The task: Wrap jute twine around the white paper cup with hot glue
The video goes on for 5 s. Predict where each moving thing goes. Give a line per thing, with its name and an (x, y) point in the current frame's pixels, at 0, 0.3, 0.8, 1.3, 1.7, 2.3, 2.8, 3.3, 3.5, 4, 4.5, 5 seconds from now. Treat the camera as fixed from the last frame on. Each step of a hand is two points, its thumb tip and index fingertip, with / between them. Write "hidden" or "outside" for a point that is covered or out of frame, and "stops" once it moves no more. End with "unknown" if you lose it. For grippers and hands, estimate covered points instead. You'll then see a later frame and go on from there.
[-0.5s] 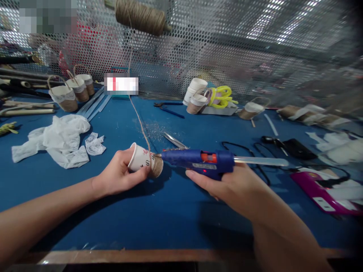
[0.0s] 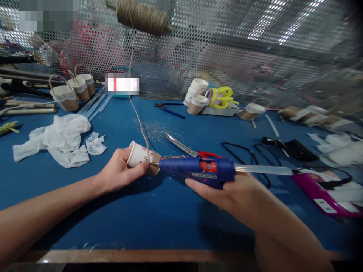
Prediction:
blue hot glue gun: (201, 165) (201, 167) (200, 161) (202, 167) (200, 161) (202, 162) (203, 163) (203, 162) (205, 162) (208, 163) (207, 163) (202, 123)
left hand: (151, 164)/(155, 167) (150, 166)/(153, 170) (150, 170)/(147, 178) (150, 166)/(151, 170) (150, 170)/(146, 178) (150, 166)/(153, 169) (149, 167)/(148, 173) (148, 170)/(145, 180) (149, 171)/(145, 180) (150, 172)/(145, 182) (148, 171)/(146, 181) (146, 162)/(145, 168)

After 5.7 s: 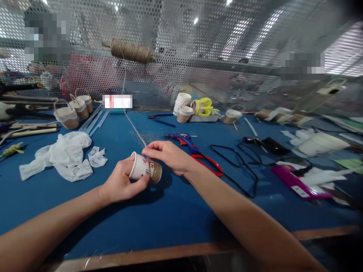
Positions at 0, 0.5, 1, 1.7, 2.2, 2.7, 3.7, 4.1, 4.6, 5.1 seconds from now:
white paper cup partly wrapped in twine: (146, 168) (149, 173) (150, 176) (150, 175) (146, 168) (146, 164) (142, 163) (146, 169) (157, 184) (162, 197)
strand of jute twine: (139, 135) (156, 131) (153, 135) (150, 138) (144, 138) (138, 137) (138, 137) (137, 140) (142, 137) (130, 143)
left hand: (148, 176)/(145, 184) (151, 178)/(150, 182) (152, 184)/(146, 194) (150, 183)/(141, 194) (149, 177)/(150, 174) (149, 166)/(150, 163) (148, 167)/(147, 162) (151, 177)/(149, 173) (156, 197)/(153, 198) (164, 212)/(162, 210)
right hand: (142, 150)/(144, 156) (157, 151)/(160, 153) (154, 155)/(157, 159) (152, 160)/(156, 164) (157, 149)/(153, 159) (155, 169)/(154, 154) (152, 173)/(149, 158) (153, 165)/(150, 159) (140, 145)/(137, 148) (137, 159)/(128, 165)

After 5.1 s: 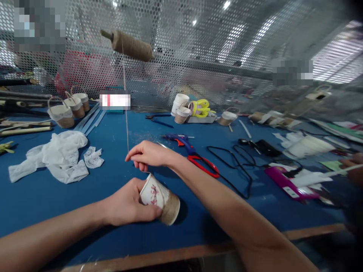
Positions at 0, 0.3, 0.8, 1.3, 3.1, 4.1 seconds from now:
white paper cup partly wrapped in twine: (160, 199) (161, 206) (147, 176) (144, 169) (140, 164) (139, 166)
blue hot glue gun: (179, 141) (179, 141) (180, 139) (181, 138) (183, 167) (181, 172)
strand of jute twine: (128, 144) (120, 145) (128, 135) stops
left hand: (163, 215)/(160, 213) (167, 223)/(169, 219) (153, 181)/(154, 176) (150, 174)/(150, 172) (143, 163)/(145, 168) (143, 164)/(148, 168)
right hand: (134, 160)/(126, 166) (126, 170)/(120, 175) (162, 132)/(160, 134) (186, 145)/(186, 143) (183, 178)/(176, 178) (184, 176)/(178, 183)

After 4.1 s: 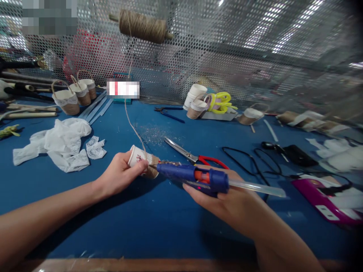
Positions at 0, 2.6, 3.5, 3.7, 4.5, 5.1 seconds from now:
blue hot glue gun: (193, 176) (199, 170) (200, 172) (200, 173) (196, 182) (199, 175)
left hand: (148, 161)/(153, 165) (148, 167)/(149, 172) (149, 167)/(149, 172) (149, 166)/(149, 172) (149, 163)/(151, 167) (148, 164)/(150, 170)
right hand: (197, 181)/(187, 187) (212, 178)/(189, 182) unknown

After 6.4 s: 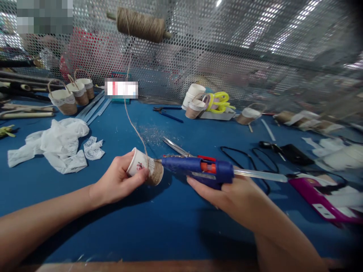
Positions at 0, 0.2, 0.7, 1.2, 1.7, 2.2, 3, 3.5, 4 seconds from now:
white paper cup partly wrapped in twine: (145, 167) (145, 166) (143, 164) (145, 166) (144, 165) (146, 169) (151, 177) stops
blue hot glue gun: (199, 169) (201, 172) (196, 182) (198, 167) (200, 131) (191, 138) stops
strand of jute twine: (134, 128) (134, 128) (134, 128) (134, 128) (134, 128) (134, 128) (165, 125) (160, 128) (157, 129)
left hand: (147, 169)/(146, 177) (147, 168)/(147, 176) (148, 164)/(151, 166) (147, 169)/(147, 176) (146, 166)/(147, 168) (147, 170)/(146, 175) (150, 174)/(152, 182) (148, 176)/(147, 188) (147, 179)/(142, 195)
right hand: (209, 182)/(187, 180) (211, 184)/(185, 181) (192, 187)/(194, 198) (200, 180)/(190, 187) (194, 136)/(197, 144) (162, 135)/(164, 146) (159, 148)/(161, 153) (157, 153)/(160, 160) (153, 157)/(155, 163)

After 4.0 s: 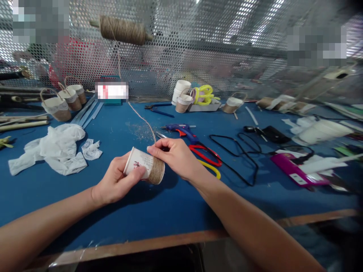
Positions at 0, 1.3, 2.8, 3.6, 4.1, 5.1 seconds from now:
white paper cup partly wrapped in twine: (145, 166) (146, 135) (133, 147) (139, 153) (141, 159) (140, 166)
strand of jute twine: (147, 124) (125, 111) stops
left hand: (143, 168)/(140, 182) (116, 126)/(117, 144) (135, 142)/(139, 144) (144, 159)/(143, 160) (145, 165)/(139, 167) (143, 153)/(134, 168)
right hand: (147, 149)/(149, 154) (160, 127)/(150, 133) (156, 140)/(153, 144) (156, 136)/(144, 139) (149, 141)/(137, 145) (143, 148)/(130, 151)

